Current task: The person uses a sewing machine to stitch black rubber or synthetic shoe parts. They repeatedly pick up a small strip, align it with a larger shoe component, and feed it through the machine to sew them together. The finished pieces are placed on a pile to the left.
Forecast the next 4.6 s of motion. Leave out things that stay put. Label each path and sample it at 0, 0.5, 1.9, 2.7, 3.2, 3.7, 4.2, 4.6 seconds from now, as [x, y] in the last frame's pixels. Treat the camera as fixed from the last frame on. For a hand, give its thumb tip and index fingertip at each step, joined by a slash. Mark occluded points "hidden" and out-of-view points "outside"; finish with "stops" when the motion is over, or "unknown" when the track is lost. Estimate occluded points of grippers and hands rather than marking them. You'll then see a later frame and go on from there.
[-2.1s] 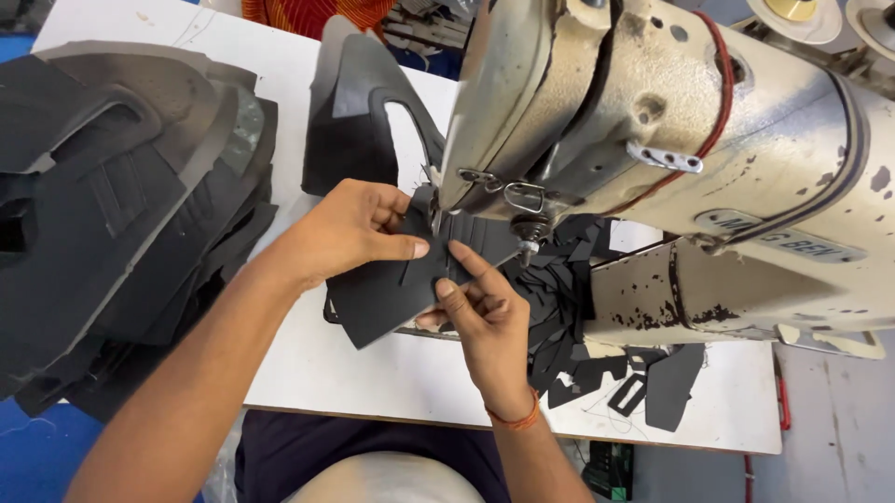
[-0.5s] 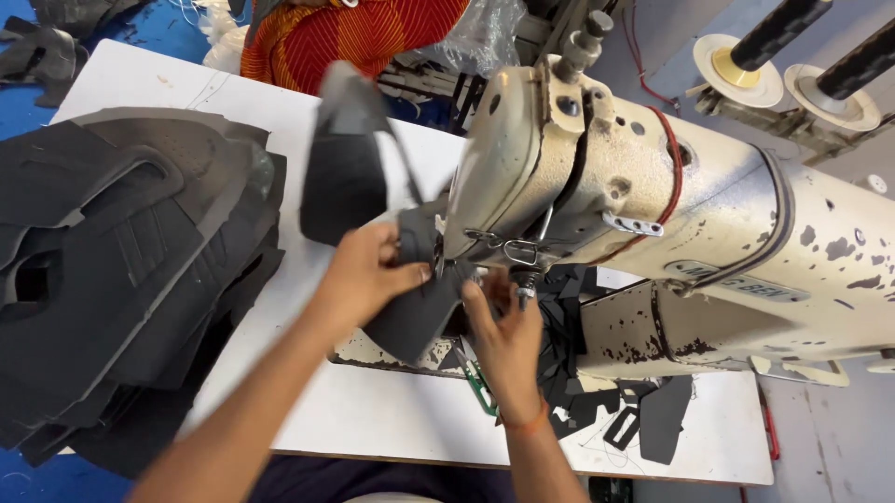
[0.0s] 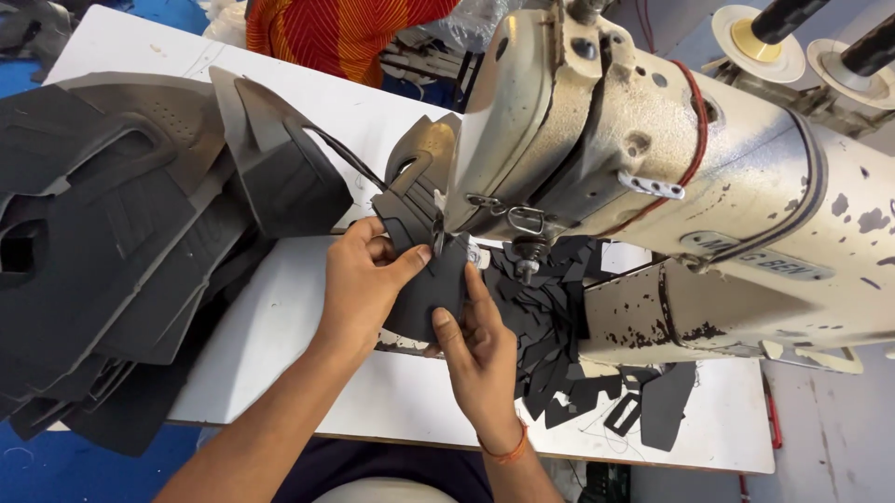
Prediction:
black shoe upper: [424, 251] [425, 240] [395, 273] [395, 273] [395, 273] [361, 344] [391, 342] [394, 333]
black shoe upper: [287, 161] [287, 161] [286, 451] [395, 134] [372, 183] [369, 207] stops
green thread snips: hidden hidden [371, 339] [446, 388] [444, 375] [450, 393] stops
left hand: [425, 249]/[411, 231] [428, 236]/[409, 221] [348, 369]/[319, 305] [385, 130]/[383, 121] [362, 173]/[359, 171] [389, 299]/[370, 288] [421, 287]/[413, 280] [429, 279]/[428, 277]
right hand: [439, 313]/[467, 267] [448, 296]/[467, 252] [366, 355]/[373, 360] [432, 398]/[453, 380] [456, 396]/[453, 371] [488, 378]/[495, 374] [449, 316]/[448, 286] [452, 310]/[453, 282]

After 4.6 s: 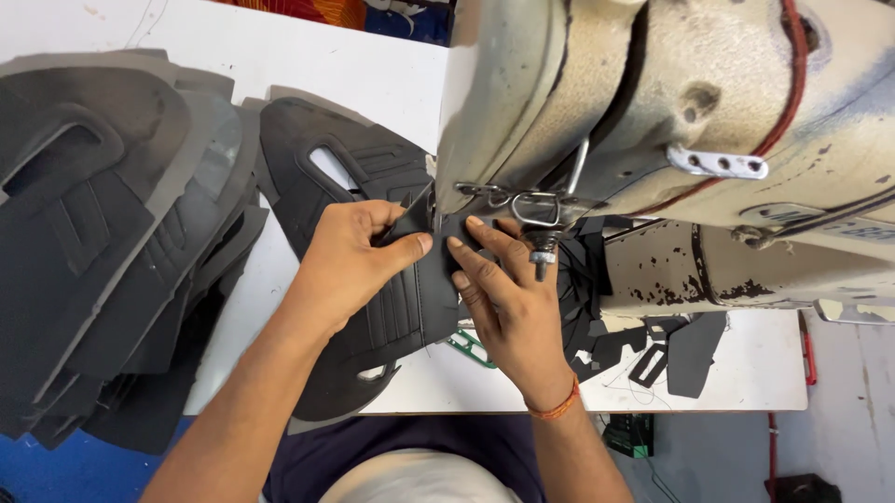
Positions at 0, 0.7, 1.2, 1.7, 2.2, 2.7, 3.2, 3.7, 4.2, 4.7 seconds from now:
black shoe upper: [399, 300] [388, 310] [385, 282] [382, 273] [387, 264] [369, 240] [381, 166] [368, 152] [365, 164] [429, 129]
left hand: [427, 241]/[427, 237] [419, 256]/[409, 243] [423, 232]/[414, 232] [429, 208]/[424, 213] [446, 200]/[457, 185] [441, 285]/[432, 287] [429, 209]/[434, 210] [429, 198]/[434, 186] [427, 216]/[428, 227] [355, 135]/[345, 103]
right hand: [456, 275]/[453, 244] [468, 287]/[474, 271] [456, 289]/[449, 271] [466, 275]/[462, 260] [464, 266]/[468, 254] [466, 267]/[473, 250] [511, 297]/[463, 253] [787, 305]/[821, 325] [784, 336]/[838, 347] [484, 365]/[486, 350]

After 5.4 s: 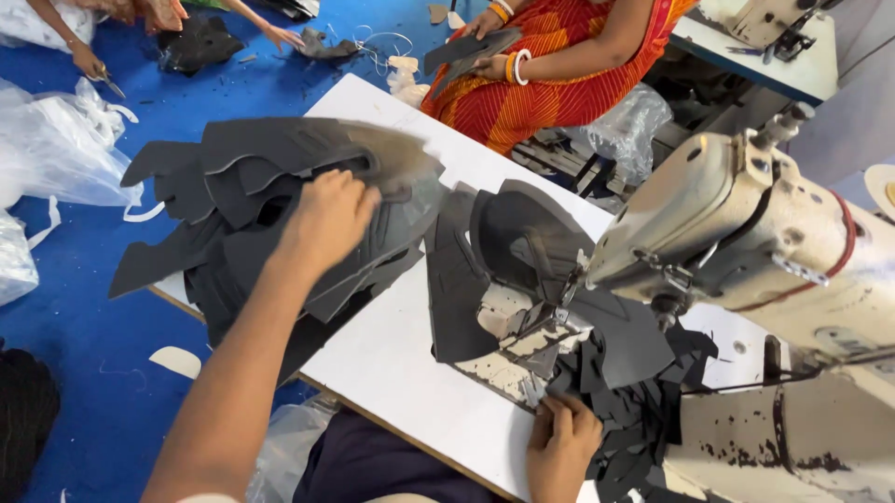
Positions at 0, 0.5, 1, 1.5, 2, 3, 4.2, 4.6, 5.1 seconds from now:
black shoe upper: [315, 175] [495, 306] [427, 360] [476, 418] [544, 407] [534, 432] [529, 442] [547, 447] [557, 438]
green thread snips: [538, 397] [566, 410] stops
small black strip: hidden hidden hidden hidden [519, 425] [523, 434] [527, 438] [530, 441] [535, 443]
left hand: [374, 196]/[353, 185] [474, 416]/[480, 382] [395, 408]/[392, 390] [431, 432]/[434, 414] [511, 430]/[518, 412] [508, 455]/[514, 420] [497, 443]/[502, 438] [498, 443]/[500, 447] [513, 452]/[511, 441]
right hand: [543, 411]/[547, 399] [489, 384]/[486, 381] [594, 380]/[597, 381] [646, 411]/[653, 411] [513, 436]/[535, 431] [537, 455]/[551, 444] [564, 453]/[557, 430] [570, 457]/[567, 430] [547, 469]/[566, 450]

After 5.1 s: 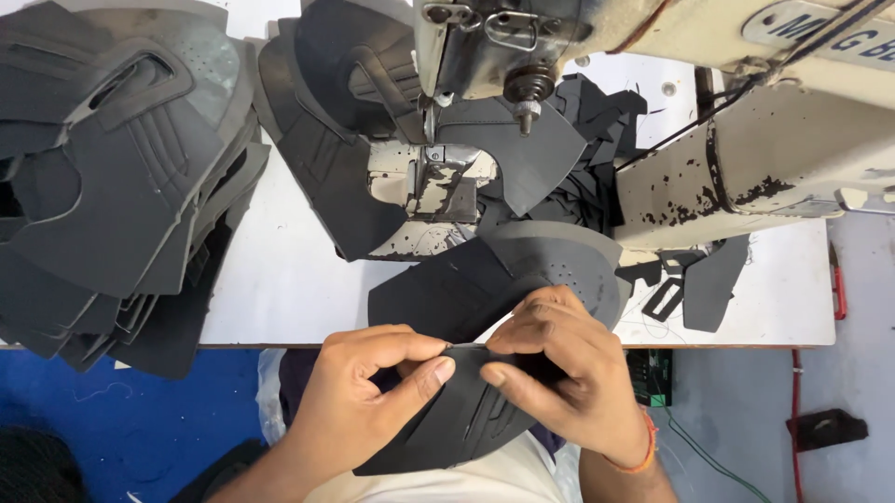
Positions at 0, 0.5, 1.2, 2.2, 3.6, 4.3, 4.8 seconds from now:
black shoe upper: [482, 342] [475, 345] [578, 297] [430, 194] [442, 185] [431, 186] [432, 174]
small black strip: [468, 349] [466, 345] [538, 331] [477, 234] [472, 236] [467, 238] [468, 224]
left hand: [446, 368]/[445, 355] [454, 366]/[449, 353] [535, 342]/[536, 325] [436, 130]/[437, 126] [429, 139]/[430, 125] [437, 136]/[433, 139] [444, 139]/[436, 137]
right hand: [488, 374]/[504, 346] [483, 368]/[494, 348] [549, 357]/[561, 335] [466, 145]/[463, 110] [784, 133]/[783, 121] [464, 216]/[480, 172] [451, 195]/[482, 162]

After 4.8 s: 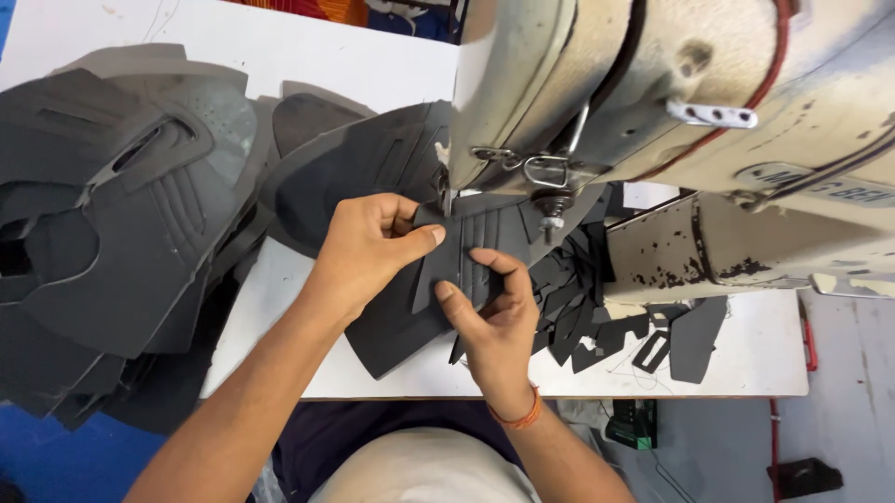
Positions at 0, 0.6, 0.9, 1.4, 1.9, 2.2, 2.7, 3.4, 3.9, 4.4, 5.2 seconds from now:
black shoe upper: [427, 265] [424, 259] [421, 256] [427, 243] [412, 236] [408, 232] [399, 219] [406, 222] [425, 202] [421, 194] [416, 188]
small black strip: [460, 314] [459, 316] [457, 315] [457, 314] [459, 307] [460, 296] [452, 287] [460, 288] hidden hidden hidden
left hand: [438, 233]/[431, 229] [437, 227]/[434, 218] [434, 234]/[429, 230] [436, 231]/[432, 223] [435, 237]/[431, 205] [433, 231]/[437, 192] [433, 207]/[435, 184] [437, 220]/[445, 199] [439, 225]/[430, 212] [431, 219]/[425, 205] [431, 205]/[417, 203]
right hand: [444, 288]/[474, 255] [442, 281]/[469, 241] [454, 281]/[468, 239] [446, 271]/[471, 231] [457, 257]/[474, 218] [461, 246]/[472, 211] [461, 226]/[466, 205] [473, 229]/[484, 210] [457, 280]/[478, 233] [451, 277]/[474, 225] [464, 251]/[472, 210]

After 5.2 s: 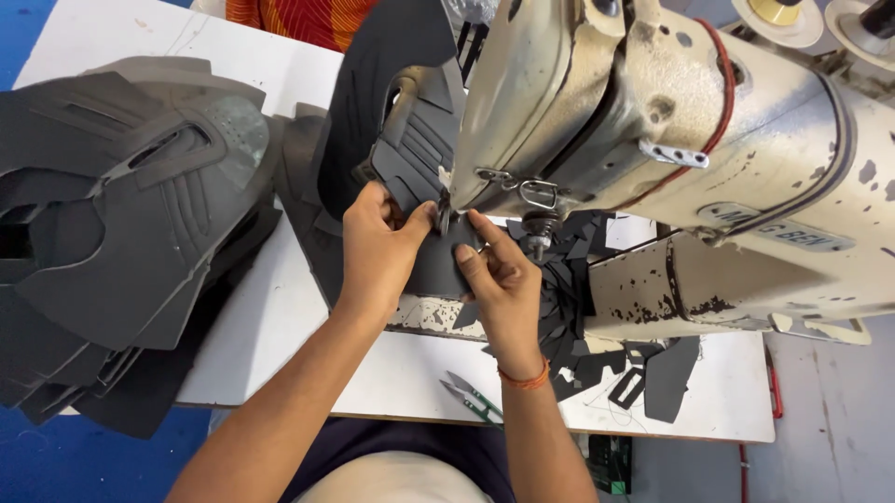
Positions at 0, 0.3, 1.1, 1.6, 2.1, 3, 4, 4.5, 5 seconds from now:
black shoe upper: [303, 161] [300, 197] [294, 272] [277, 312] [313, 254] [387, 138] stops
black shoe upper: [420, 189] [396, 186] [396, 186] [396, 186] [396, 186] [397, 288] [384, 279] [380, 268] [366, 252]
green thread snips: [474, 400] [474, 400] [426, 320] [375, 319] [446, 333] [457, 327] stops
left hand: [433, 205]/[420, 202] [372, 191]/[365, 127] [363, 278]/[350, 258] [300, 343]/[282, 332] unknown
right hand: [460, 250]/[469, 215] [478, 310]/[493, 272] [426, 327]/[431, 322] [387, 320]/[394, 326] [442, 336]/[456, 325] [486, 299]/[492, 279] [442, 274]/[457, 228] [448, 274]/[442, 261] [446, 269]/[446, 254]

